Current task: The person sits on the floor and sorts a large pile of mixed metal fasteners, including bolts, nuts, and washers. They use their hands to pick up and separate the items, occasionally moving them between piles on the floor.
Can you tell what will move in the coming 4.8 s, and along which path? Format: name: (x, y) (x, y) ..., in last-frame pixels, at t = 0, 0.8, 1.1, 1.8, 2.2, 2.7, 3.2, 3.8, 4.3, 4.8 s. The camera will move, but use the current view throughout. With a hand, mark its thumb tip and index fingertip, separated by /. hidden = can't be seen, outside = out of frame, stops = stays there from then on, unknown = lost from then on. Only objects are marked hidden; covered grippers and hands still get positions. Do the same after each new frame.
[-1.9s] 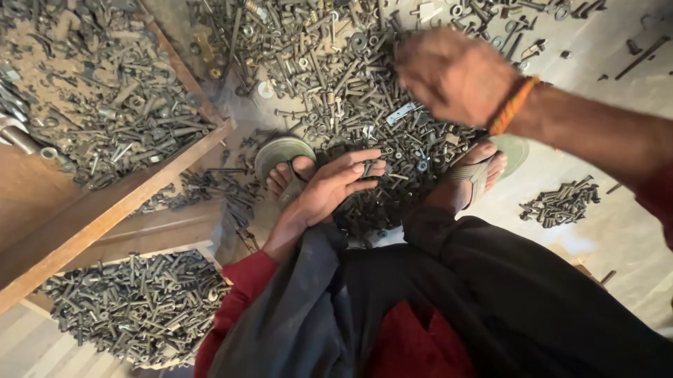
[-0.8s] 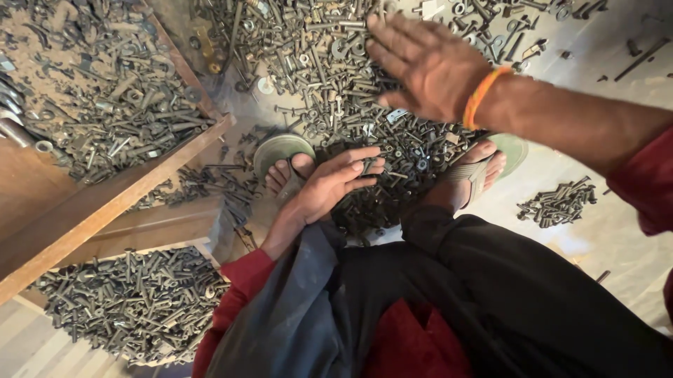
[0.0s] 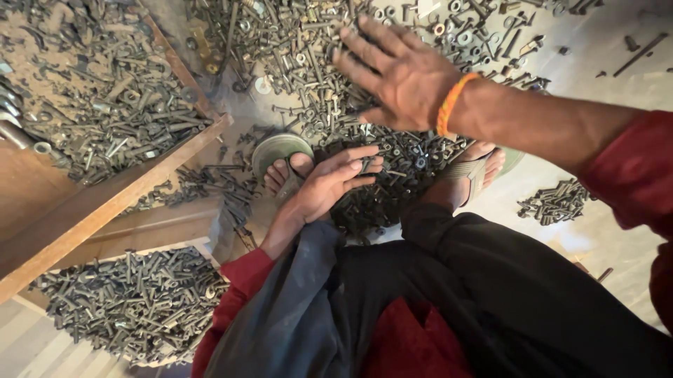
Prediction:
right hand: (362, 118)/(339, 54) (385, 99)/(370, 81) (395, 52)/(357, 30) (394, 99)/(360, 68) (392, 122)/(353, 92) (393, 136)/(357, 95) (399, 162)/(362, 122) (381, 126)/(352, 96) (393, 112)/(366, 77) (372, 126)/(338, 86)

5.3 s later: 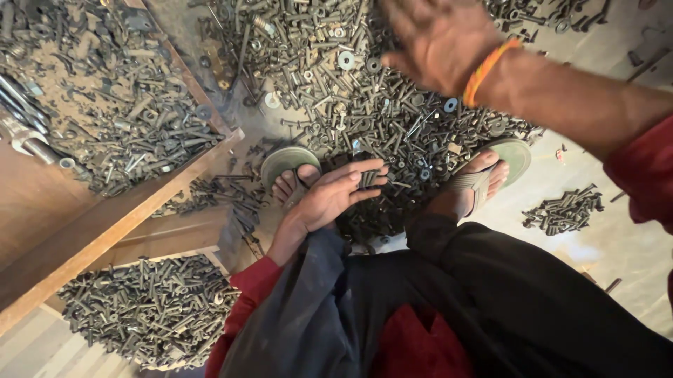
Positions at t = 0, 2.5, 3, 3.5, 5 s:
handful of dark bolts: (368, 178) (367, 177) (348, 160) (352, 152) (362, 191)
left hand: (355, 176)/(380, 163) (355, 176)/(379, 160) (332, 153)/(357, 138) (334, 145)/(357, 130) (366, 184)/(380, 178)
right hand: (385, 58)/outside (379, 12)/(394, 3) unknown

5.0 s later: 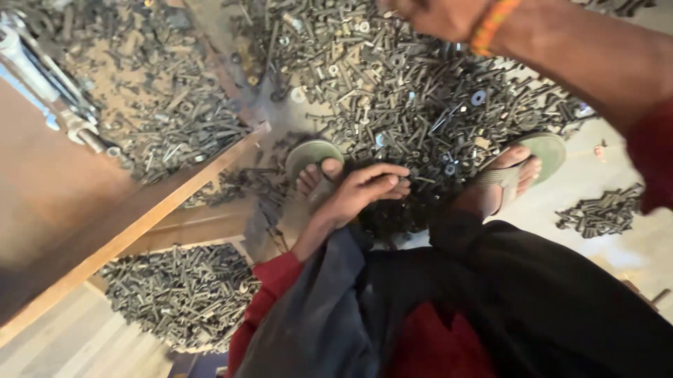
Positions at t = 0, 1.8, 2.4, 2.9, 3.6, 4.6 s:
right hand: (404, 17)/(411, 10) (426, 103)/(428, 75) (418, 162)/(396, 127) (397, 113)/(377, 73) (443, 135)/(419, 112) (436, 109)/(428, 62)

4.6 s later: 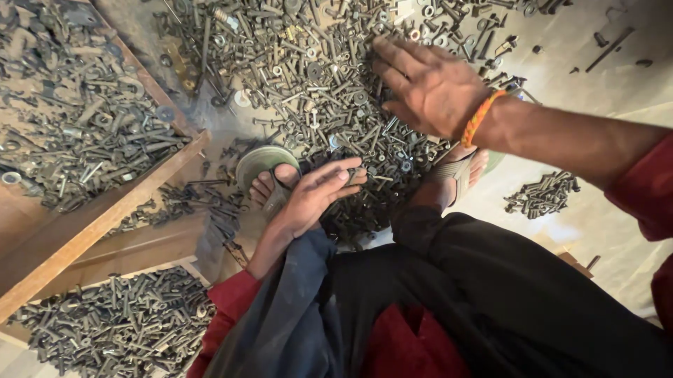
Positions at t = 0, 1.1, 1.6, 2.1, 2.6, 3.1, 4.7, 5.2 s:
large pile of mixed fasteners: (360, 94) (358, 97) (348, 98) (348, 98) (348, 98) (348, 98) (333, 93) (341, 90)
short dark bolt: hidden hidden (372, 80) (403, 132) (398, 130) hidden hidden hidden
left hand: (343, 175)/(359, 163) (344, 178)/(360, 163) (321, 165)/(354, 155) (326, 167)/(355, 153) (331, 170)/(356, 155) (330, 172)/(355, 162) (351, 188)/(361, 175) (355, 186)/(367, 175)
right hand: (389, 107)/(377, 60) (382, 56)/(383, 37) (389, 84)/(379, 70) (415, 135)/(397, 122) (412, 140)/(395, 125) (395, 130)/(378, 105) (305, 49)/(262, 26) (332, 86)/(319, 69)

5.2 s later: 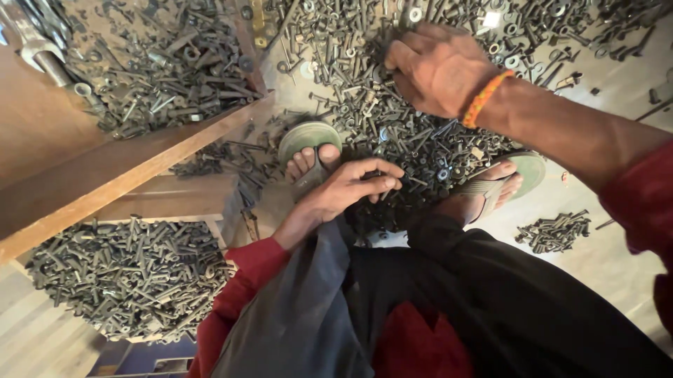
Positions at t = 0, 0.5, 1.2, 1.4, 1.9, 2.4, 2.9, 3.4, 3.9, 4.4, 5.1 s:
handful of dark bolts: (379, 182) (375, 164) (364, 150) (368, 149) (382, 151) (382, 152) (372, 159) (373, 157) stops
short dark bolt: hidden hidden (395, 87) (402, 129) (399, 143) (402, 148) hidden hidden hidden hidden hidden
left hand: (391, 184)/(402, 176) (388, 165)/(398, 151) (350, 131)/(384, 126) (360, 138)/(384, 126) (373, 138)/(394, 131) (373, 139)/(394, 134) (381, 161)/(387, 150) (366, 151)/(383, 144) stops
right hand: (404, 80)/(398, 60) (371, 29)/(375, 24) (407, 90)/(402, 80) (415, 129)/(416, 120) (413, 155)/(407, 129) (416, 159)/(409, 139) (525, 46)/(547, 7) (393, 29)/outside (454, 60)/(437, 45) (414, 51)/(379, 22) (390, 71)/(347, 43)

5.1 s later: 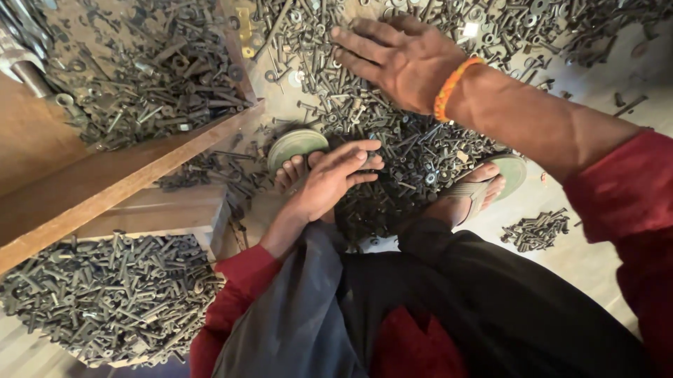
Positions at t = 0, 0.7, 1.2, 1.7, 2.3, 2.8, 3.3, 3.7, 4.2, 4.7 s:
handful of dark bolts: (367, 160) (370, 161) (370, 163) (370, 163) (376, 170) (369, 165) (369, 160) (377, 182) stops
large pile of mixed fasteners: (400, 94) (405, 97) (404, 100) (404, 102) (403, 102) (401, 100) (400, 101) (396, 96) (391, 96) (386, 93)
left hand: (360, 155)/(377, 146) (361, 155)/(379, 146) (362, 157)/(379, 150) (362, 158)/(380, 149) (367, 168)/(386, 162) (355, 162)/(380, 152) (357, 162)/(380, 145) (366, 174)/(392, 170) (369, 169)/(394, 166) (370, 168)/(394, 166)
right hand: (382, 79)/(339, 51) (433, 107)/(406, 75) (402, 146)/(391, 112) (406, 138)/(386, 109) (410, 138)/(373, 115) (420, 143)/(386, 121) (420, 137)/(386, 120) (422, 136)/(391, 117) (331, 71)/(321, 27) (345, 68)/(337, 48)

